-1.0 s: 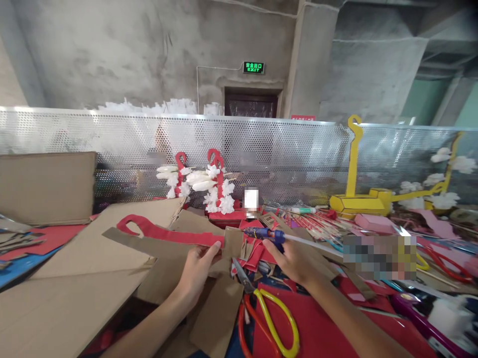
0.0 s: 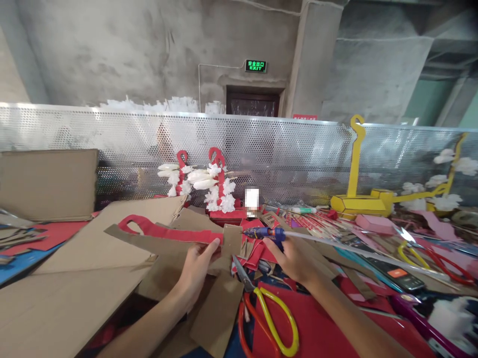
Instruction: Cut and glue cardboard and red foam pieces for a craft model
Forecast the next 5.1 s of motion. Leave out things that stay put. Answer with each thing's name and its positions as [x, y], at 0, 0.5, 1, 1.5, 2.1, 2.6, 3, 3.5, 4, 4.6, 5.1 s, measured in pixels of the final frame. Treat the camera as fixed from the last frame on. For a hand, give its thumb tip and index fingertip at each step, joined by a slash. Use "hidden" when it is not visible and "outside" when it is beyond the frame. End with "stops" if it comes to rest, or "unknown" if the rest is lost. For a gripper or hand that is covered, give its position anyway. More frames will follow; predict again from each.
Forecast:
blue hot glue gun: [269, 235] [267, 239] [267, 239] [268, 240] [259, 249] [261, 243] [266, 240] [262, 244] [269, 236] stops
left hand: [221, 239]/[223, 242] [217, 236]/[217, 243] [216, 235]/[216, 242] [216, 236]/[217, 241] [219, 240]/[222, 246] [224, 242]/[226, 248] stops
right hand: [266, 238]/[265, 247] [264, 242]/[271, 257] [264, 243]/[278, 259] [265, 246]/[264, 252] [254, 255]/[258, 260] [256, 248]/[259, 255] [261, 244]/[264, 249] [256, 250]/[263, 255] [262, 241]/[264, 248] [261, 245]/[266, 255] [263, 243]/[268, 249]

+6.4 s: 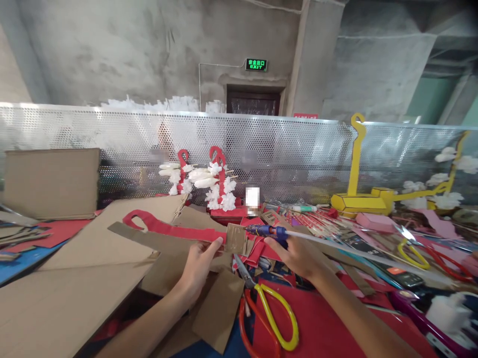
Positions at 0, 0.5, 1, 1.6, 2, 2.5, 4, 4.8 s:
blue hot glue gun: [273, 233] [268, 241] [266, 240] [276, 230] [266, 232] [262, 232] [267, 230] [269, 229]
right hand: [267, 237]/[269, 243] [262, 246]/[269, 254] [260, 245]/[267, 253] [271, 236]/[278, 249] [262, 236]/[269, 257] [259, 234]/[270, 255] [263, 232]/[270, 254] [263, 232]/[271, 256]

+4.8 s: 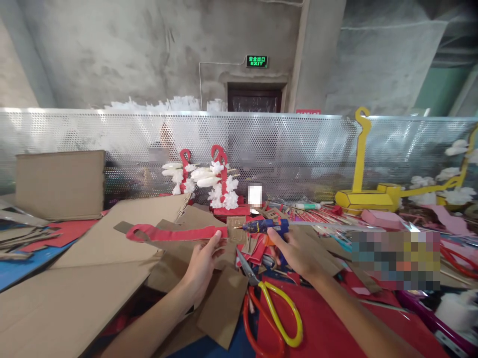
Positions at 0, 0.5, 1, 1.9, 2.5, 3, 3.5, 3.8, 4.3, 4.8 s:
red foam hook with cardboard tab: [179, 235] [179, 234] [178, 234] [170, 230] [170, 230] [167, 230] [169, 229] [176, 228] stops
blue hot glue gun: [271, 227] [278, 222] [277, 225] [286, 253] [283, 272] stops
small rectangular cardboard piece: [224, 305] [224, 305] [224, 305] [224, 305] [224, 305] [218, 318] [239, 256] [239, 244] stops
left hand: [222, 232]/[224, 238] [223, 232]/[224, 238] [219, 230]/[221, 237] [213, 225]/[215, 232] [214, 226]/[217, 233] [210, 225]/[215, 231] [211, 226]/[214, 232] [215, 228]/[219, 237] [218, 230]/[223, 240] [219, 230]/[222, 241]
right hand: [266, 229]/[274, 253] [274, 223]/[280, 246] [276, 226]/[281, 247] [286, 265]/[301, 264] [260, 265]/[270, 270] [212, 320]/[235, 286] [243, 235]/[247, 227] [243, 227]/[253, 219] [241, 226]/[254, 217] [238, 227]/[252, 216]

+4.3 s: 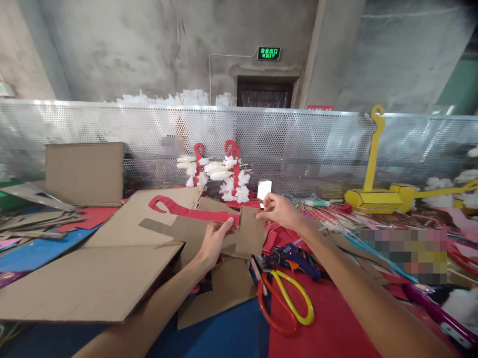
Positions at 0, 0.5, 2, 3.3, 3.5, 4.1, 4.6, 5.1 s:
red foam hook with cardboard tab: [196, 214] [197, 214] [199, 213] [215, 197] [216, 194] [212, 195] [212, 193] [211, 198]
small rectangular cardboard piece: [251, 232] [251, 231] [252, 232] [246, 239] [246, 236] [250, 236] [245, 239] [245, 240]
left hand: [234, 218]/[237, 228] [235, 218]/[236, 229] [237, 220]/[238, 229] [233, 215]/[235, 216] [232, 214]/[232, 221] [235, 224]/[239, 210] [235, 216]/[238, 212] [238, 220]/[241, 219]
right hand: [254, 217]/[266, 209] [252, 217]/[265, 208] [250, 216]/[253, 216] [249, 226]/[245, 215] [247, 228]/[245, 213] [253, 229]/[245, 215] [252, 211]/[245, 224] [247, 226]/[245, 226]

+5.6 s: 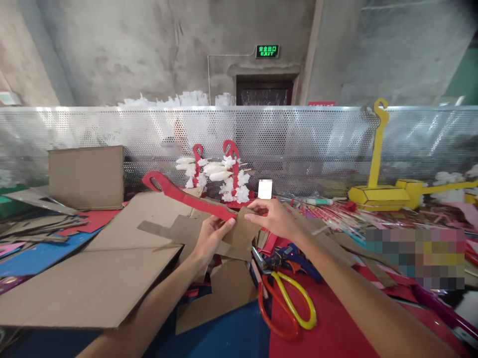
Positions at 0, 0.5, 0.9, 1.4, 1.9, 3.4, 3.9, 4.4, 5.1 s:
red foam hook with cardboard tab: [193, 202] [241, 175] [251, 173] [266, 171] [281, 172] [293, 172] [286, 174] [297, 170] [273, 165]
small rectangular cardboard piece: [243, 231] [264, 211] [268, 210] [273, 209] [286, 206] [293, 204] [289, 208] [281, 204] [259, 213]
L-shaped cardboard piece: [226, 290] [226, 290] [230, 291] [229, 277] [277, 293] [311, 319] [302, 293] [288, 229] [279, 232]
notched cardboard sheet with narrow strip: [201, 234] [201, 234] [201, 234] [200, 229] [217, 228] [199, 244] stops
left hand: [235, 219]/[237, 217] [245, 243]/[243, 245] [243, 311]/[238, 265] [231, 257]/[234, 240] [245, 269]/[247, 240] [258, 259]/[256, 244] [247, 222]/[239, 217] [227, 227]/[215, 224] [233, 232]/[223, 230]
right hand: [245, 216]/[246, 216] [272, 197]/[274, 199] unknown

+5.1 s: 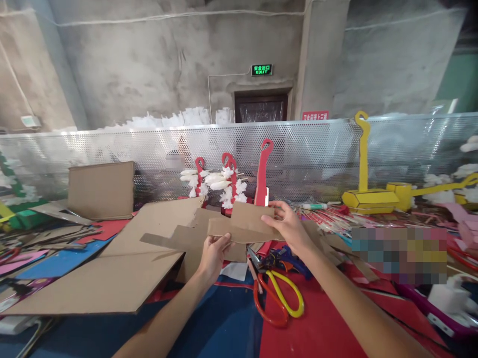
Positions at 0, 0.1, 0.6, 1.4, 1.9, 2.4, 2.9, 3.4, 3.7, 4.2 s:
red foam hook with cardboard tab: [262, 176] [274, 174] [309, 172] [217, 239] [209, 230] [204, 230] [211, 238] stops
small rectangular cardboard piece: [252, 218] [262, 210] [290, 202] [222, 283] [225, 248] [223, 249] [228, 269] stops
L-shaped cardboard piece: [269, 233] [269, 232] [263, 272] [251, 206] [252, 209] [252, 213] [255, 203] [242, 197] [246, 205] [242, 203]
left hand: [231, 235]/[223, 234] [227, 232]/[218, 228] [206, 229]/[207, 226] [189, 217]/[185, 214] [193, 217]/[188, 215] [194, 218]/[190, 216] [212, 220]/[211, 217] [210, 222]/[206, 218] stops
right hand: [261, 217]/[269, 206] [272, 211]/[278, 201] [297, 206]/[303, 200] [231, 278]/[230, 248] [224, 240]/[228, 231] [217, 232]/[222, 231] [241, 214]/[241, 219] [274, 262]/[266, 253] [279, 260]/[266, 249] [268, 260]/[260, 258]

